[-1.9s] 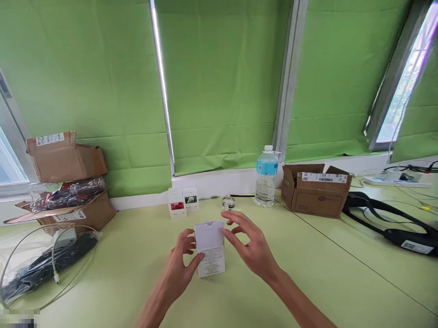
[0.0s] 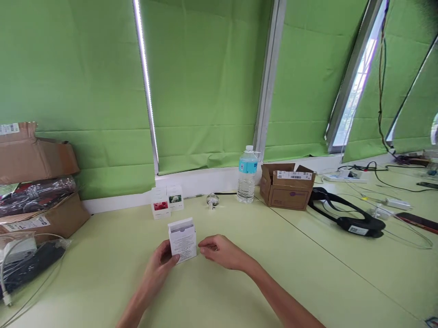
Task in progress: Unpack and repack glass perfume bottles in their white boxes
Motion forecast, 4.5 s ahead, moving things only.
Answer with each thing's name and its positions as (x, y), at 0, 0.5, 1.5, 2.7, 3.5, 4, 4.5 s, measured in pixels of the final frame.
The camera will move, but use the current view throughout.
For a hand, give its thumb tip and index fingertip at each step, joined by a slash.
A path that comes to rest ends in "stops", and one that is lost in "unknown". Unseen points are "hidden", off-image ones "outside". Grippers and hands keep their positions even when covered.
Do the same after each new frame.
white perfume box with flower picture: (183, 242) (179, 233) (169, 229) stops
round glass perfume bottle: (213, 200) (213, 200) (209, 209) (189, 248) (184, 250) (181, 251) (180, 251)
small silver perfume cap: (210, 206) (210, 206) (207, 216) (195, 257) stops
left hand: (181, 254)/(181, 243) (174, 245)/(171, 235) (166, 239)/(163, 230) (185, 255)/(187, 241) stops
right hand: (202, 250)/(198, 254) (219, 214)/(217, 211) (213, 211)/(213, 207) (210, 253)/(205, 254) (191, 234)/(189, 236) (192, 238)/(187, 240) (192, 236)/(194, 249)

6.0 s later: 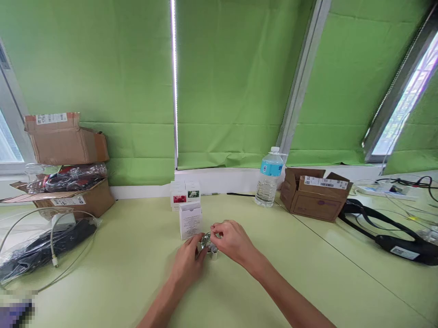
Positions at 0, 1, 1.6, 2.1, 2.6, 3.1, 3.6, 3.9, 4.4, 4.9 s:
small silver perfume cap: (214, 252) (214, 252) (219, 244) (213, 224) (211, 227) (212, 229) (212, 229) (212, 230) (209, 233) (205, 242)
left hand: (205, 249)/(206, 237) (204, 249)/(207, 237) (203, 248)/(206, 237) (204, 248)/(206, 237) (204, 248)/(206, 237) (204, 248)/(207, 238) (205, 248)/(207, 237) (196, 237)/(195, 225) (186, 220)/(187, 208) (187, 223)/(186, 215)
right hand: (215, 233)/(217, 244) (221, 232)/(221, 239) (222, 242)/(220, 245) (216, 225)/(213, 221) (214, 229)/(209, 226) (214, 235)/(212, 235) (215, 242)/(214, 224) (214, 243)/(212, 234) (213, 248)/(210, 240) (214, 256)/(208, 247)

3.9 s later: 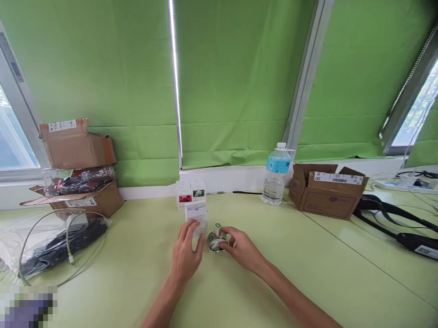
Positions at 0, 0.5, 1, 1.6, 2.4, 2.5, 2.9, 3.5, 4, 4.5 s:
white perfume box with flower picture: (196, 220) (198, 221) (196, 228) (200, 234) (212, 239) (212, 239) (211, 237) (208, 236) (211, 247) (210, 246)
round glass perfume bottle: (217, 241) (215, 244) (213, 249) (219, 233) (222, 240) (222, 240) (218, 238) hidden hidden hidden
small silver perfume cap: (218, 229) (215, 232) (211, 241) (233, 240) (228, 240) (228, 241) hidden hidden hidden hidden
left hand: (202, 236)/(201, 224) (191, 219)/(192, 207) (193, 222)/(191, 214) (200, 241)/(204, 226) (210, 247)/(213, 232) (210, 247)/(213, 232) (208, 246)/(211, 232) (205, 245)/(210, 231) (203, 237)/(199, 231) (198, 235)/(198, 226)
right hand: (221, 242)/(218, 233) (219, 247)/(216, 239) (220, 255)/(214, 246) (233, 241)/(226, 227) (227, 248)/(219, 237) (226, 248)/(219, 237) (227, 244)/(217, 233) (225, 250)/(210, 239) (230, 243)/(221, 225) (226, 248)/(219, 226)

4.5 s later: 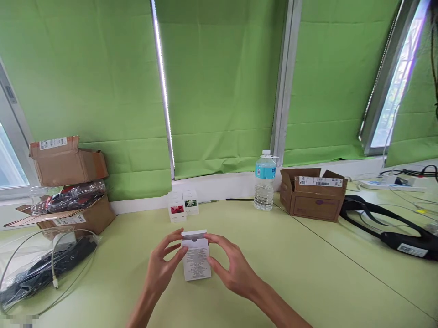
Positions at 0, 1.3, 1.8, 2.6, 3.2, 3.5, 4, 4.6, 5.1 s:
left hand: (185, 247)/(185, 238) (186, 243)/(188, 241) (186, 244)/(188, 237) (188, 248)/(192, 245) (187, 247)/(192, 244) (188, 248)/(193, 245) (188, 245)/(192, 243) (191, 251)/(196, 244) (191, 251)/(196, 245)
right hand: (212, 259)/(206, 237) (213, 259)/(201, 245) (211, 256)/(201, 244) (212, 254)/(205, 241) (210, 259)/(200, 249) (211, 259)/(201, 250) (209, 260)/(200, 247) (213, 252)/(202, 238) (211, 247)/(202, 239)

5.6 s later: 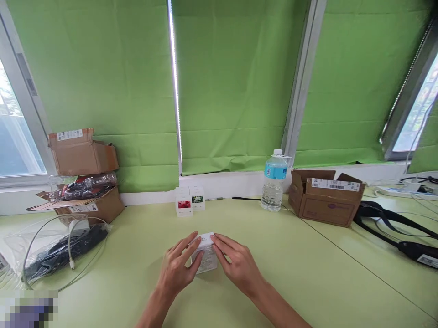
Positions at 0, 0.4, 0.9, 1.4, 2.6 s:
white perfume box with flower picture: (205, 253) (200, 248) (205, 253) (209, 248) (198, 205)
left hand: (199, 254)/(203, 240) (196, 243)/(195, 234) (201, 259)/(200, 239) (191, 239)/(195, 246) (194, 241)/(193, 249)
right hand: (218, 249)/(209, 238) (215, 255)/(207, 238) (211, 262)/(208, 248) (213, 253)/(212, 243) (204, 218)/(206, 212)

